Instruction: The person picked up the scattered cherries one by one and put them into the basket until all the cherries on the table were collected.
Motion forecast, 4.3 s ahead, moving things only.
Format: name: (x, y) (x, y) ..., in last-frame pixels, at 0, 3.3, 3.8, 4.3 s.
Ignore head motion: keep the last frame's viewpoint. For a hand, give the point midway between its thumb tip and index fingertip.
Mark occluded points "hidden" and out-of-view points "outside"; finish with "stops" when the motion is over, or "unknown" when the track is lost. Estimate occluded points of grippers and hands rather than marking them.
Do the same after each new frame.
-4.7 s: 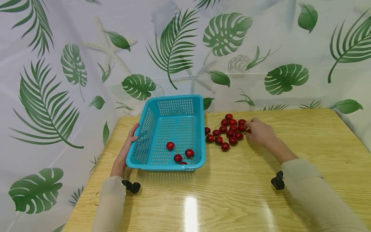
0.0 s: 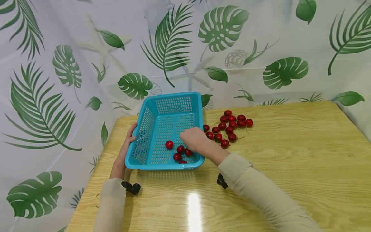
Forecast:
right hand: (193, 140) (241, 138) stops

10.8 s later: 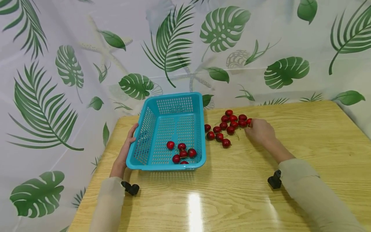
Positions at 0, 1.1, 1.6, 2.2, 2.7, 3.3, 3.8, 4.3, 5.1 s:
bright red cherry: (249, 122) (251, 119) (244, 116) (228, 114) (208, 118) (178, 125) (178, 135) (184, 137) (184, 138)
right hand: (251, 130) (258, 126) (255, 120) (240, 116) (221, 117) (194, 123) (193, 131) (192, 132) (195, 137)

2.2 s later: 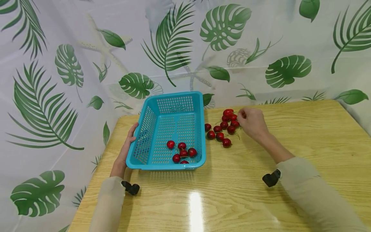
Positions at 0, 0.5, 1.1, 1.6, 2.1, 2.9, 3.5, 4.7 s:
bright red cherry: (228, 113) (208, 118) (178, 124) (178, 135) (184, 137) (184, 137) hidden (188, 140)
right hand: (240, 116) (222, 117) (195, 122) (193, 130) (193, 132) (195, 136) (194, 136) (213, 112)

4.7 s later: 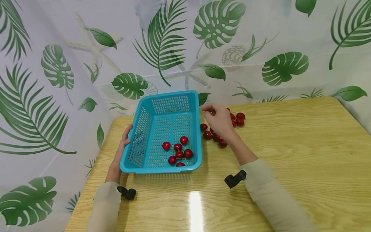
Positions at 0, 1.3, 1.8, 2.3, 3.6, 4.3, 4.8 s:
dark red cherry: hidden (228, 130) (229, 129) (230, 123) (179, 135) (163, 152) (165, 156)
right hand: (209, 112) (237, 134) (241, 134) (239, 128) (193, 136) (181, 147) (180, 150)

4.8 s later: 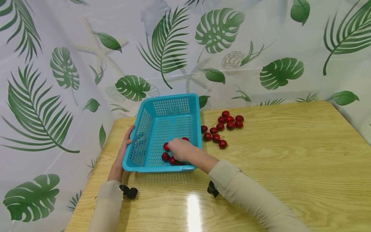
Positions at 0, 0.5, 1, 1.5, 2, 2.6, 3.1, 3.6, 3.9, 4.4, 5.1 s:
dark red cherry: (213, 131) (213, 131) (213, 131) (213, 131) (213, 131) (213, 131) (213, 131) (213, 131) (213, 131) (214, 129) (199, 118)
right hand: (181, 150) (181, 153) (178, 150) (179, 131) (220, 118) (229, 129) (225, 134) (224, 135) (224, 134) (225, 131) (212, 123)

